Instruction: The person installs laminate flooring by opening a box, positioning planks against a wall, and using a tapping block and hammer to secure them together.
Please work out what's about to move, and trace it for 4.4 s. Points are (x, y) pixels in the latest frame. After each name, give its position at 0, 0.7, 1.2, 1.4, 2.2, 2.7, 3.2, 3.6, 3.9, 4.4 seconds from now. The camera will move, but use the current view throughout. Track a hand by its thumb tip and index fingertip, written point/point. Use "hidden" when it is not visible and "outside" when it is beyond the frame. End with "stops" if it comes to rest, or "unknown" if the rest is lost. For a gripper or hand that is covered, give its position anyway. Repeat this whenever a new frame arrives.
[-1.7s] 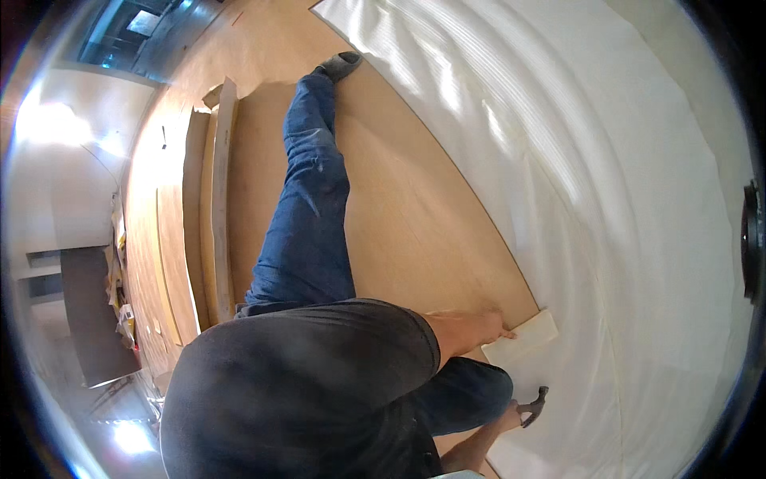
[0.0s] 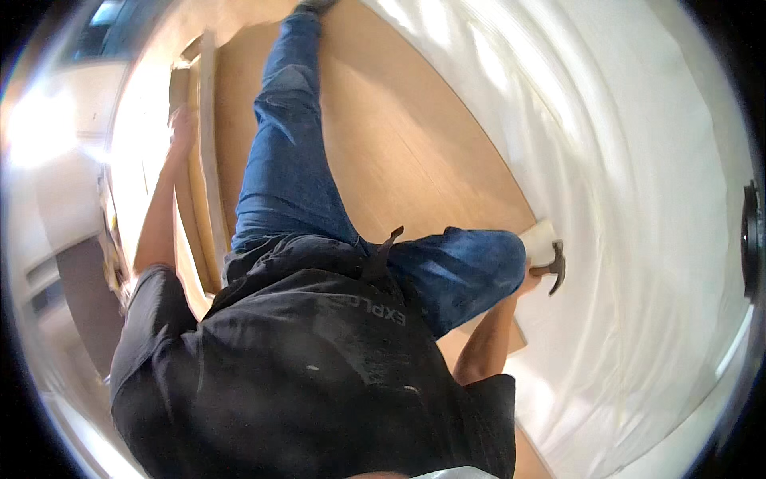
claw hammer with wooden handle: (548, 269) (505, 154) hidden hidden hidden hidden hidden hidden hidden hidden
white tapping block: (537, 243) (431, 137) (414, 117) stops
long cardboard flooring box: (194, 174) (193, 176) (187, 122) (171, 126) (190, 96) (183, 99) stops
light oak laminate plank: hidden (174, 109) (174, 109) (174, 109) (219, 101) (244, 119) (236, 129) (214, 109) (207, 97) (169, 60)
left hand: (204, 124)/(206, 113) (201, 140)/(196, 128) (239, 118)/(239, 120) (239, 118)/(241, 122) (255, 101)/(235, 101) (266, 179)/(240, 166) (257, 178)/(243, 168) (272, 82)/(269, 74) (286, 45)/(284, 34) (271, 20)/(267, 19)
right hand: (532, 261)/(534, 265) (494, 178)/(505, 181) (565, 187)/(562, 193) (569, 139)/(570, 147) outside/(568, 15) outside outside outside outside (269, 35)/(277, 35)

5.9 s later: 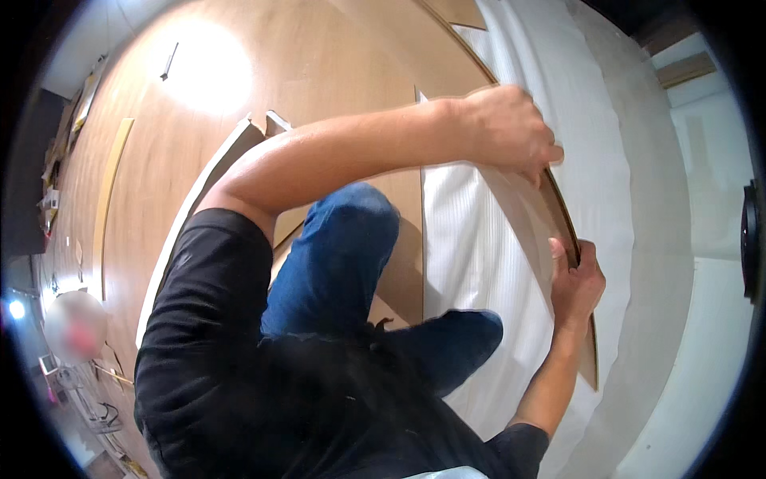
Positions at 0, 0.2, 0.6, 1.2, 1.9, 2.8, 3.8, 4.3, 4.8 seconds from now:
light oak laminate plank: (521, 192) (480, 151) (455, 195) (452, 200) (456, 179) (449, 188) (437, 174) (437, 195) (450, 181)
left hand: (539, 177)/(531, 148) (521, 130)/(498, 110) (497, 182)/(478, 174) (491, 187)/(473, 180) (434, 92)/(426, 83) (406, 90)/(410, 94) (395, 77)/(404, 84) (326, 55)/(318, 59) (423, 124)/(411, 128)
right hand: (558, 245)/(575, 254) (539, 221)/(548, 241) (495, 244)/(489, 260) (488, 249)/(483, 266) (492, 266)/(485, 284) (486, 308)/(475, 326) (485, 303)/(474, 321) (482, 272)/(477, 291) (486, 258)/(478, 269)

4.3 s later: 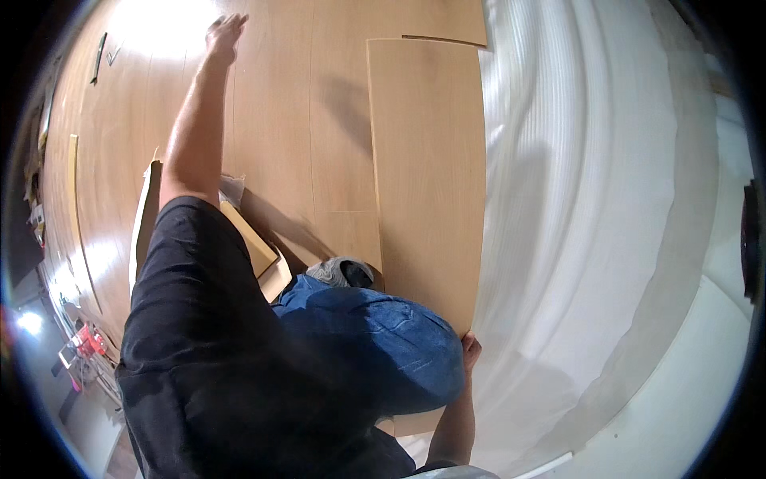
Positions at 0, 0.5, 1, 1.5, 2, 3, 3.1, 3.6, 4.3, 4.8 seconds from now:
claw hammer with wooden handle: (376, 423) (376, 423) (376, 423) (376, 423) (376, 423) (375, 418) (378, 415) (356, 420) (478, 364) (520, 381)
white tapping block: (369, 422) (369, 422) (369, 422) (369, 422) (369, 422) (369, 422) (374, 419) (377, 415) (493, 350) (485, 347)
light oak laminate plank: (431, 210) (448, 210) (452, 206) (449, 209) (421, 259) (400, 263) (406, 278) (412, 275) (425, 196) (425, 196)
left hand: (252, 17)/(247, 23) (412, 120)/(395, 120) (416, 119)/(401, 117) (510, 190)/(502, 176) (472, 178)/(470, 165) (475, 199)/(475, 183) (469, 244)/(471, 231) (460, 289)/(466, 272) (477, 321)/(489, 300) (474, 309)/(488, 295)
right hand: (469, 330)/(461, 344) (479, 307)/(469, 312) (483, 302)/(474, 307) (479, 302)/(471, 310) (444, 374)/(450, 379) (367, 415)/(377, 413) (368, 412)/(376, 409) (347, 412)/(352, 413) (461, 351)/(471, 351) (510, 371)/(518, 373)

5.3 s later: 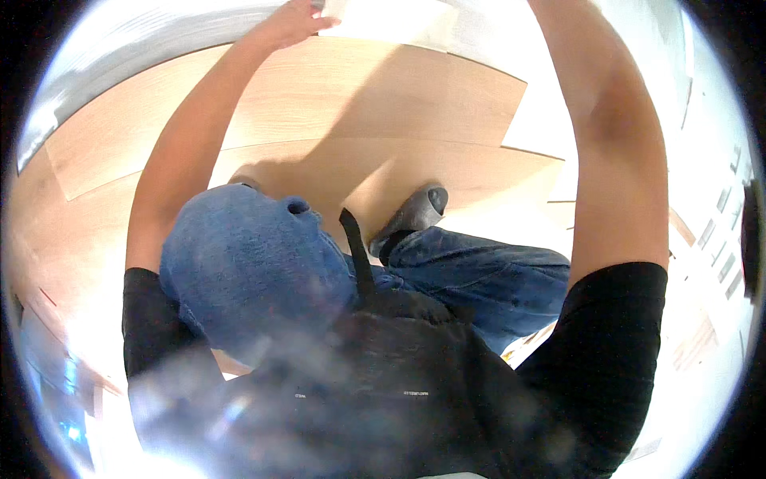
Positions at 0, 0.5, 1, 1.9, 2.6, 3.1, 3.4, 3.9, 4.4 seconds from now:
claw hammer with wooden handle: outside outside outside hidden (65, 79) hidden outside outside outside
white tapping block: (388, 20) (336, 35) (145, 61) (122, 70) (123, 65) (127, 64) (156, 53) (347, 5) (352, 5)
left hand: (337, 21)/outside (375, 27)/outside (136, 59)/(138, 28) (92, 66)/(97, 56) (94, 61)/(101, 48) (98, 61)/(102, 49) (137, 49)/(128, 37) (373, 31)/outside (362, 28)/outside

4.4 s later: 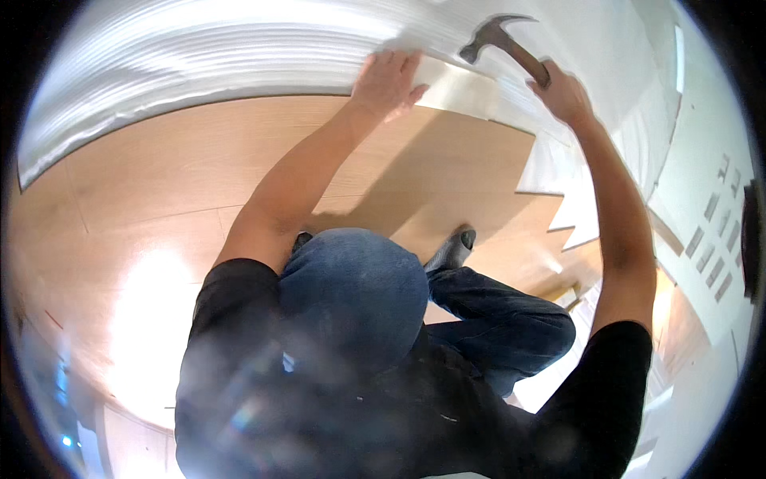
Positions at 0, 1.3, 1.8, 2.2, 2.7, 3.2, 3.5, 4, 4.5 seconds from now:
claw hammer with wooden handle: (517, 51) (497, 183) (489, 167) (488, 165) (530, 186) (529, 185) (536, 183) (525, 186) (530, 194)
white tapping block: (452, 87) (528, 180) (531, 164) (531, 162) (521, 172) (533, 181) (527, 185) (524, 178) (519, 177)
left hand: (422, 83)/(416, 51) (232, 396)/(198, 389) (455, 180)/(454, 164) (445, 177)/(445, 163) (467, 170)/(472, 156) (497, 163)/(476, 166) (498, 160)/(471, 154) (495, 156)/(465, 147) (490, 153)/(463, 142)
right hand: (534, 81)/(542, 69) (487, 192)/(496, 183) (483, 171)/(487, 170) (482, 170)/(488, 169) (525, 184)/(524, 186) (523, 180)/(521, 177) (524, 185)/(525, 180) (517, 189)/(518, 181) (524, 191)/(525, 187)

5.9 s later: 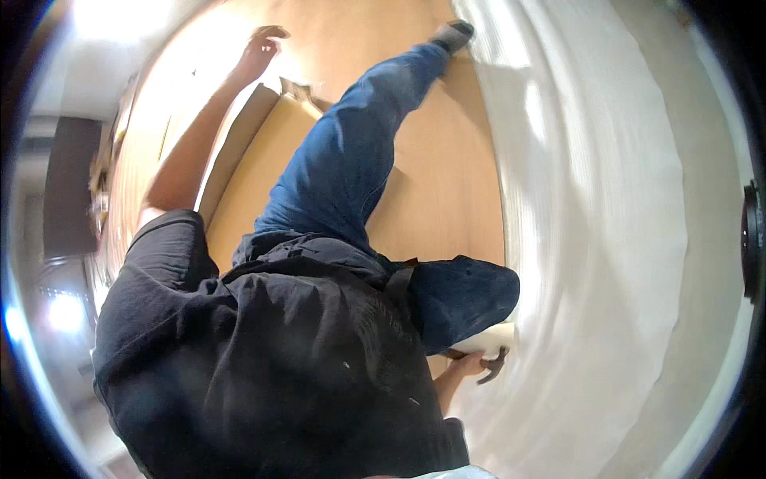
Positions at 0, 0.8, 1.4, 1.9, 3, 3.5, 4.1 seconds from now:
white tapping block: (491, 339) (476, 233) (476, 233) hidden hidden hidden hidden
light oak laminate plank: (261, 168) (255, 210) (267, 186) (252, 210) (282, 238) (270, 170) (302, 109)
left hand: (274, 44)/(285, 34) (313, 187)/(308, 178) (347, 146)/(336, 156) (294, 147)/(289, 147) (290, 229)/(302, 238) (273, 167)/(279, 165) (256, 154)/(264, 151)
right hand: (486, 348)/(483, 351) (500, 310)/(503, 312) (582, 91)/(583, 93) (505, 39)/(501, 40) (437, 18)/(436, 22) (307, 52)/(286, 44) outside

